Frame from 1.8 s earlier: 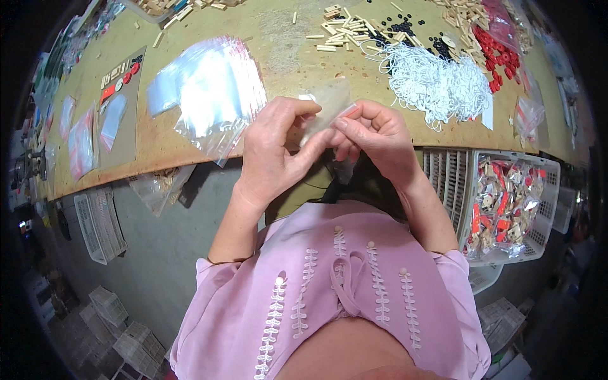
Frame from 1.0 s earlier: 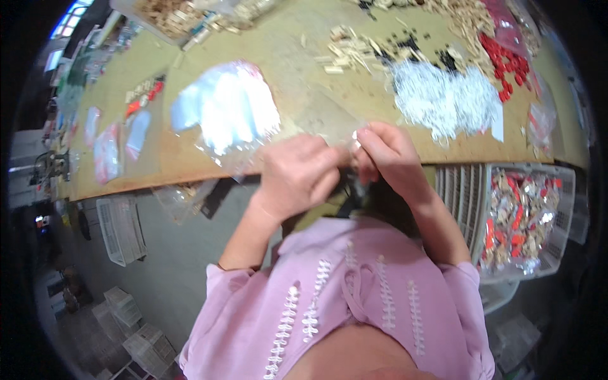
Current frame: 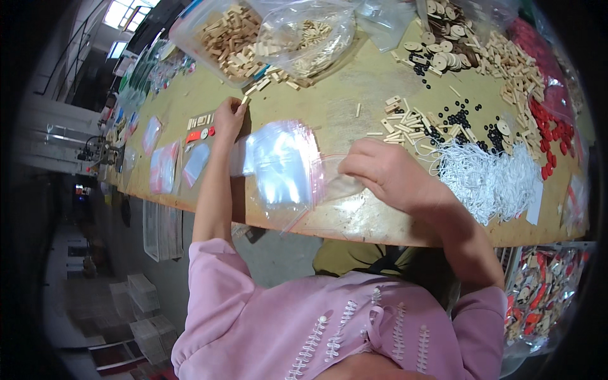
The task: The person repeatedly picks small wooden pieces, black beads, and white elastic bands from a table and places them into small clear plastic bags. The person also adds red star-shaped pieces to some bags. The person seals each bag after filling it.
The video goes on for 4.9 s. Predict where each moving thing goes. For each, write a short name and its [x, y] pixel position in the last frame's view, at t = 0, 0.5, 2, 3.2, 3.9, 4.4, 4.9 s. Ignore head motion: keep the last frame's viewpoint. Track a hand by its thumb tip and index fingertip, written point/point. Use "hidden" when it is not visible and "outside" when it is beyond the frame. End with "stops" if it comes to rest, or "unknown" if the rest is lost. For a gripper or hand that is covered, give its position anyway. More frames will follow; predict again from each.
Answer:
small clear zip bag: [340, 179] [352, 177] [349, 172] [340, 232] [354, 182] [356, 174] [364, 238]
flat wooden blocks: [243, 101] [260, 87] [356, 178] [351, 235] [361, 188] [358, 180] hidden
short wooden dowels: hidden hidden hidden [405, 117] [355, 97] hidden hidden
left hand: [244, 105]/[239, 101] [264, 89]/[261, 89] [360, 84]/[359, 75] [404, 123]/[396, 113] [352, 107]/[350, 105] [345, 144]/[349, 132] [402, 75]/[404, 67]
right hand: [358, 175]/[346, 168] [356, 160]/[353, 153] [353, 160]/[349, 156] [338, 221]/[332, 217] [361, 164]/[353, 160] [364, 163]/[360, 158] [387, 249]/[385, 241]

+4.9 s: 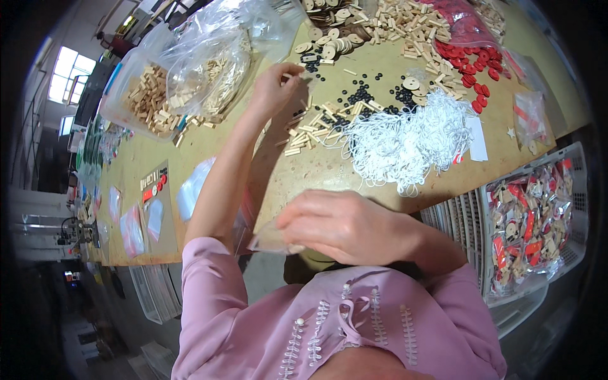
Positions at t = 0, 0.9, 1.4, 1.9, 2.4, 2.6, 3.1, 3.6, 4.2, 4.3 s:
small clear zip bag: [275, 239] [321, 230] [324, 232] [328, 243] [337, 248] [336, 248] [333, 249] [323, 255] [328, 235] [328, 231]
handful of black beads: [310, 65] [310, 65] [322, 76] [339, 84] [356, 88] [342, 78] [320, 136] [310, 162] [296, 166] [295, 166]
left hand: [299, 79]/[300, 70] [295, 60]/[290, 62] [308, 73]/[321, 64] [350, 96]/[341, 76] [356, 90]/[354, 88] [336, 68]/[343, 75] [290, 109]/[339, 109] [297, 145]/[330, 130] [292, 160]/[314, 136] [291, 161]/[313, 136]
right hand: [305, 243]/[295, 236] [345, 237]/[336, 228] [351, 240]/[343, 231] [351, 249]/[345, 241] [356, 249]/[353, 243] [354, 248]/[351, 242] [353, 245]/[350, 246] [345, 253]/[342, 251] [354, 242]/[350, 239] [356, 238]/[352, 236]

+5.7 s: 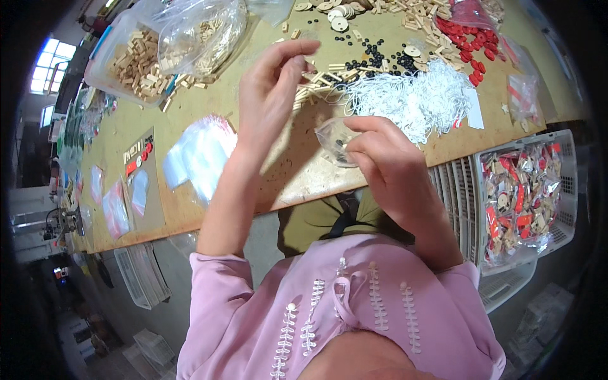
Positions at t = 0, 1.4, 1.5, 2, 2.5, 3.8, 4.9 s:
small clear zip bag: [338, 142] [359, 137] [361, 137] [382, 125] [376, 137] [397, 140] [399, 131]
handful of black beads: [340, 144] [356, 148] [358, 148] [377, 136] [373, 148] hidden hidden
small bunch of wooden blocks: hidden hidden hidden hidden hidden [383, 21] [406, 46]
left hand: [300, 58]/[315, 48] [338, 32]/[328, 18] [334, 31]/[327, 17] [350, 42]/[348, 38] [327, 32]/[319, 30] [391, 32]/[387, 19] [412, 56]/[435, 40]
right hand: [360, 152]/[357, 146] [381, 141]/[378, 136] [380, 142]/[379, 137] [393, 129]/[398, 124] [390, 140]/[393, 135] [408, 154]/[410, 147] [412, 132]/[416, 128]

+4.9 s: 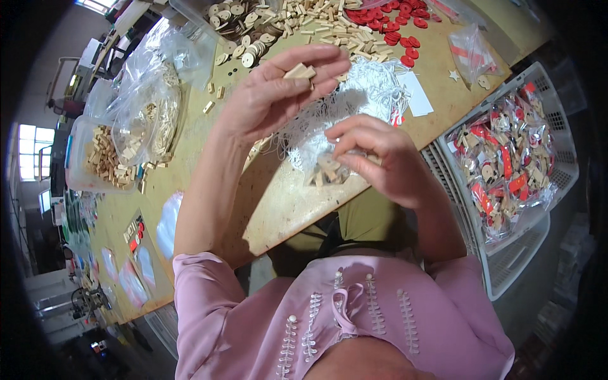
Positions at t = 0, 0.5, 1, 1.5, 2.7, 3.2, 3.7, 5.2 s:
small clear zip bag: [325, 163] [315, 163] [310, 179] [322, 171] [283, 193] [288, 206] [283, 171] [268, 143]
small bunch of wooden blocks: [299, 75] [315, 172] hidden hidden hidden hidden hidden hidden
small wooden sticks: hidden hidden [306, 35] [315, 39] [238, 177] hidden hidden hidden
red plastic discs: hidden hidden hidden hidden hidden hidden [414, 42] [427, 58]
left hand: [307, 84]/[332, 49] [297, 100]/[332, 78] [310, 42]/[300, 34] [314, 42]/[316, 35] [274, 178]/[275, 152] [266, 198]/[263, 192] [274, 166]/[269, 166] [268, 154]/[262, 155]
right hand: [341, 158]/[341, 154] [333, 171]/[331, 166] [332, 190]/[327, 186] [341, 185]/[339, 176] [305, 193]/[297, 189] [300, 190]/[297, 185] [414, 45]/[423, 41] [422, 65]/[429, 59]

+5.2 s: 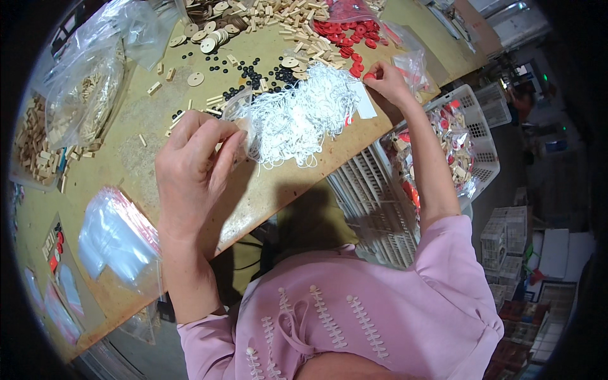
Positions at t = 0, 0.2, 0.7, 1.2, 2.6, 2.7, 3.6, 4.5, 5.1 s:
small clear zip bag: [241, 122] [241, 122] [242, 119] [253, 128] [242, 136] [244, 136] [254, 161] [249, 181] [269, 197]
red plastic discs: [369, 74] [366, 73] [365, 61] [329, 61] [246, 136] [248, 136] [261, 155] [269, 180] [273, 195]
red star sticker strip with white back: [364, 101] [364, 101] [364, 101] [364, 101] [361, 101] [362, 101] [290, 89] [258, 162] [276, 203]
left hand: [238, 134]/[232, 134] [237, 134]/[231, 134] [238, 136]/[232, 133] [254, 145]/[252, 137] [230, 130]/[225, 126] [232, 130]/[227, 127] [257, 163]/[257, 153] [245, 155]/[249, 141] [243, 169]/[247, 157]
right hand: [363, 80]/[369, 75] [367, 70]/[367, 68] [356, 67]/[357, 62] [318, 67]/[310, 56] [369, 116]/[368, 108] [371, 114]/[371, 109] [348, 53]/[326, 44] [270, 118]/[264, 116] [299, 183]/[297, 178]

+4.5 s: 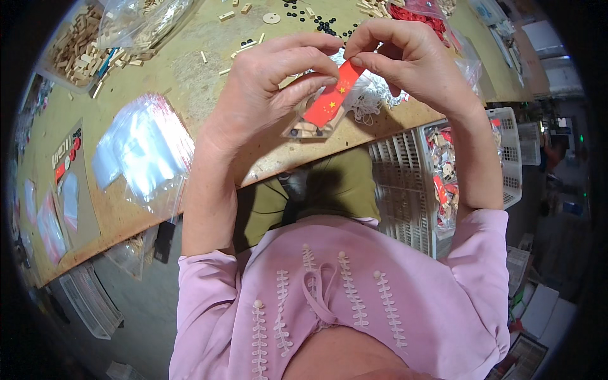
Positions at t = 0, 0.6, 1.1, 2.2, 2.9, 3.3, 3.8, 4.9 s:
small clear zip bag: [319, 109] [332, 131] [343, 178] [324, 157] [287, 142] [287, 143] [286, 145] [343, 181]
red plastic discs: [340, 112] [338, 129] [347, 175] [331, 152] [292, 136] [294, 136] [287, 144] [352, 180]
red star sticker strip with white back: [334, 93] [340, 136] hidden hidden hidden hidden hidden [340, 183]
white elastic band: hidden hidden [301, 71] [206, 47] [288, 147] hidden hidden hidden
left hand: [323, 84]/[332, 72] [324, 91]/[332, 81] [297, 76]/[289, 70] [196, 59]/[196, 57] [276, 164]/[277, 144] [286, 174]/[279, 142] [277, 144]/[275, 127] [294, 183]/[292, 178]
right hand: [355, 59]/[349, 57] [365, 126]/[364, 121] [364, 183]/[363, 177] [357, 162]/[355, 154] [308, 151]/[302, 143] [308, 150]/[300, 144] [307, 134]/[296, 130] [359, 163]/[355, 161]

